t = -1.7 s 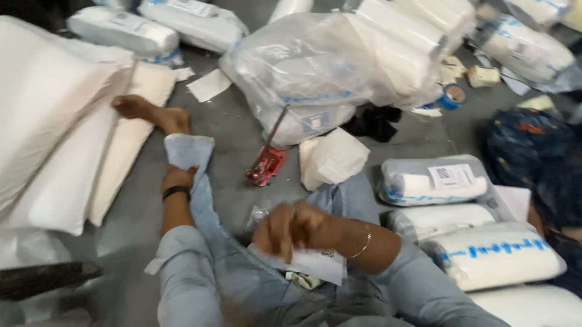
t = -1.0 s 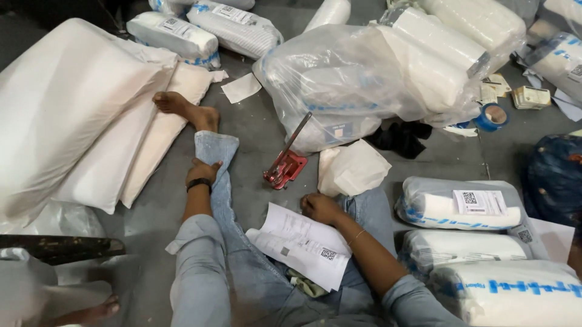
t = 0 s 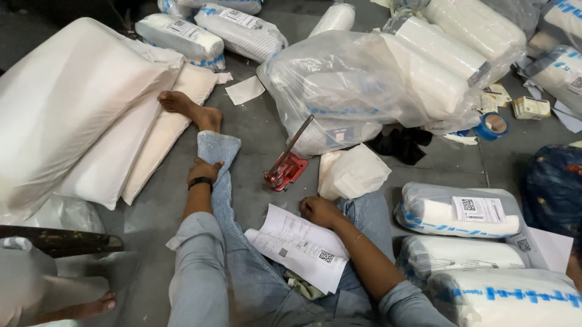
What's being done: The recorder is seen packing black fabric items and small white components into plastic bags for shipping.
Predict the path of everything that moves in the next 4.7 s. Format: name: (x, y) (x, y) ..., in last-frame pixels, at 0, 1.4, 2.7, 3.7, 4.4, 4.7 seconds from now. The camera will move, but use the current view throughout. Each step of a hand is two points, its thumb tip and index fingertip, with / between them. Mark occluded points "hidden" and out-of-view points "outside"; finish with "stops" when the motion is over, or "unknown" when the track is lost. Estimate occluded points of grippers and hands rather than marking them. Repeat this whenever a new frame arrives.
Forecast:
black fabric item: hidden hidden (258, 168) (260, 214) (253, 204) (251, 213)
left hand: (223, 161)/(196, 161) (223, 161)/(196, 161) (255, 188)/(258, 170) (238, 201)/(239, 187) (261, 218)/(243, 202) (261, 218)/(259, 221)
right hand: (304, 211)/(305, 210) (304, 211)/(305, 209) (303, 217)/(305, 215) (284, 219)/(283, 210) (268, 216)/(269, 213) (267, 216)/(267, 217)

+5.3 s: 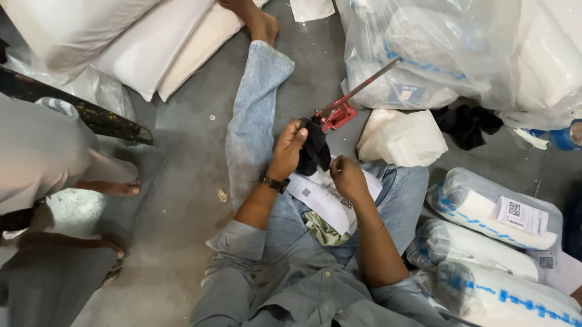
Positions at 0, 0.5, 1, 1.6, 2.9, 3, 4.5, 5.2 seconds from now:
black fabric item: (313, 147) (322, 171) (351, 185) (307, 163) (344, 185) (348, 184) (306, 176) (274, 164)
left hand: (301, 130)/(306, 130) (356, 217)/(356, 213) (371, 266)/(366, 259) (259, 126)/(254, 132) (365, 242)/(370, 237) (368, 247)/(374, 243) (281, 161)/(284, 163) (212, 159)/(217, 149)
right hand: (338, 159)/(339, 158) (326, 160)/(324, 153) (320, 167)/(317, 162) (372, 185)/(370, 184) (330, 174)/(335, 152) (330, 176)/(334, 155) (286, 172)/(283, 160) (357, 189)/(362, 181)

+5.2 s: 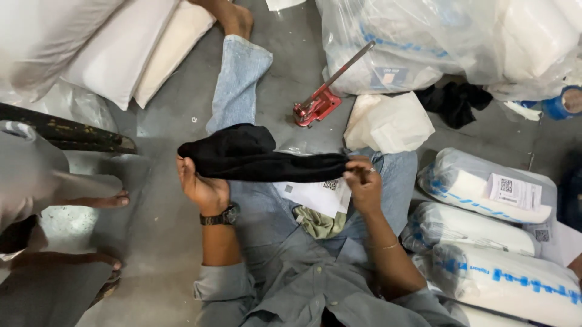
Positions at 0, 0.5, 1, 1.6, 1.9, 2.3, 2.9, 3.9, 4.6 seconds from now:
black fabric item: (255, 159) (273, 162) (278, 159) (280, 157) (282, 159) (284, 165) stops
left hand: (187, 160)/(192, 149) (247, 170)/(256, 143) (259, 166)/(269, 143) (268, 163)/(273, 140) (268, 164)/(275, 140) (269, 170)/(276, 148) (268, 176)/(280, 153) stops
right hand: (344, 176)/(348, 167) (419, 147)/(422, 138) (377, 143)/(374, 141) (357, 116)/(350, 116) (365, 104)/(356, 104) (410, 126)/(402, 123) (423, 141)/(413, 142) (408, 147)/(409, 145) (409, 147)/(408, 147)

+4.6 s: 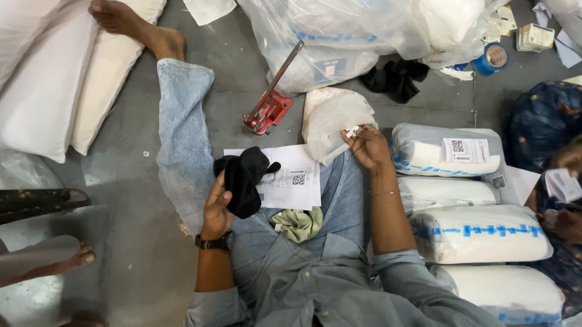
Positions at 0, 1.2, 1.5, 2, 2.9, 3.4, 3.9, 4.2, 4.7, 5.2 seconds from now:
black fabric item: (244, 179) (244, 180) (243, 179) (243, 179) (244, 180) (243, 180) (244, 180) (246, 169) (269, 167) (269, 167)
handful of small white snap buttons: (352, 133) (352, 131) (351, 132) (351, 133) (352, 132) (351, 134) (353, 136) (353, 141) (342, 152) (338, 154)
left hand: (228, 192)/(235, 164) (227, 192)/(233, 165) (225, 192)/(233, 165) (226, 192)/(233, 165) (226, 193)/(233, 166) (227, 192)/(233, 166) (230, 192)/(234, 165) (271, 188)/(263, 173) (334, 162)/(333, 155) (329, 159)/(331, 154)
right hand: (358, 128)/(357, 128) (352, 134)/(358, 130) (351, 137)/(356, 130) (353, 133)/(358, 133) (352, 131)/(354, 129) (348, 134)/(352, 130) (349, 137)/(354, 134) (351, 141)/(351, 132) (341, 153)/(337, 139) (336, 155)/(331, 142)

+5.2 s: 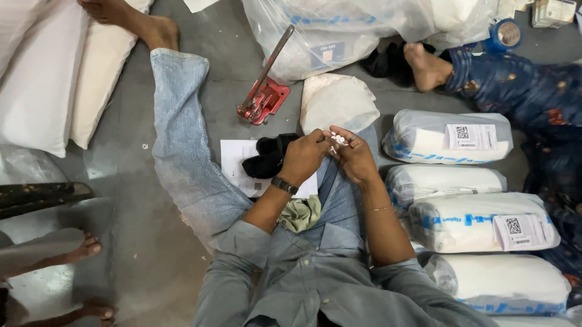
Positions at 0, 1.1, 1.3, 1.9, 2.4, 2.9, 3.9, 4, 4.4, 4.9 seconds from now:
handful of small white snap buttons: (338, 141) (331, 143) (330, 145) (332, 145) (361, 118) hidden hidden hidden hidden hidden
small white snap button pieces: hidden hidden hidden (310, 137) (271, 149) (258, 158) (265, 157) (266, 156) hidden hidden
left hand: (328, 147)/(330, 142) (323, 147)/(324, 141) (323, 151)/(326, 146) (317, 138)/(315, 134) (271, 151)/(271, 152) (258, 159)/(257, 160) (265, 157)/(268, 157) (265, 157)/(270, 157) (268, 164)/(271, 159) (253, 140)/(256, 138)
right hand: (336, 142)/(331, 129) (333, 147)/(324, 131) (332, 151)/(322, 132) (340, 152)/(327, 131) (366, 122)/(357, 108) (334, 104)/(337, 102) (264, 161)/(262, 151) (265, 159)/(264, 152) (274, 149)/(273, 148) (282, 159)/(280, 156)

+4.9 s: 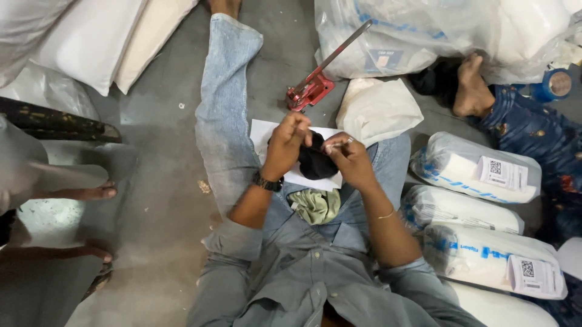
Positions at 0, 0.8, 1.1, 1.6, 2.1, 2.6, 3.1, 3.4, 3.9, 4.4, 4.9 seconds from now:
black fabric item: (313, 158) (313, 158) (313, 158) (312, 148) (323, 162) (361, 143) (348, 144) (334, 157) (346, 162) (353, 161) (356, 170)
left hand: (306, 127)/(308, 126) (297, 127)/(320, 135) (299, 127)/(327, 132) (327, 148)/(323, 130) (327, 137)/(326, 134) (360, 199)/(373, 184) (350, 178)/(354, 165) (361, 193)/(355, 191) (366, 223)/(359, 209) (358, 172)/(347, 177) (341, 194)/(333, 194)
right hand: (327, 153)/(325, 150) (320, 149)/(317, 137) (314, 151)/(315, 140) (347, 131)/(346, 130) (333, 178)/(328, 174) (330, 135)/(318, 112) (335, 127)/(310, 119) (376, 116)/(356, 112) (474, 31)/(435, 37) (391, 115)/(391, 89) (323, 144)/(320, 131)

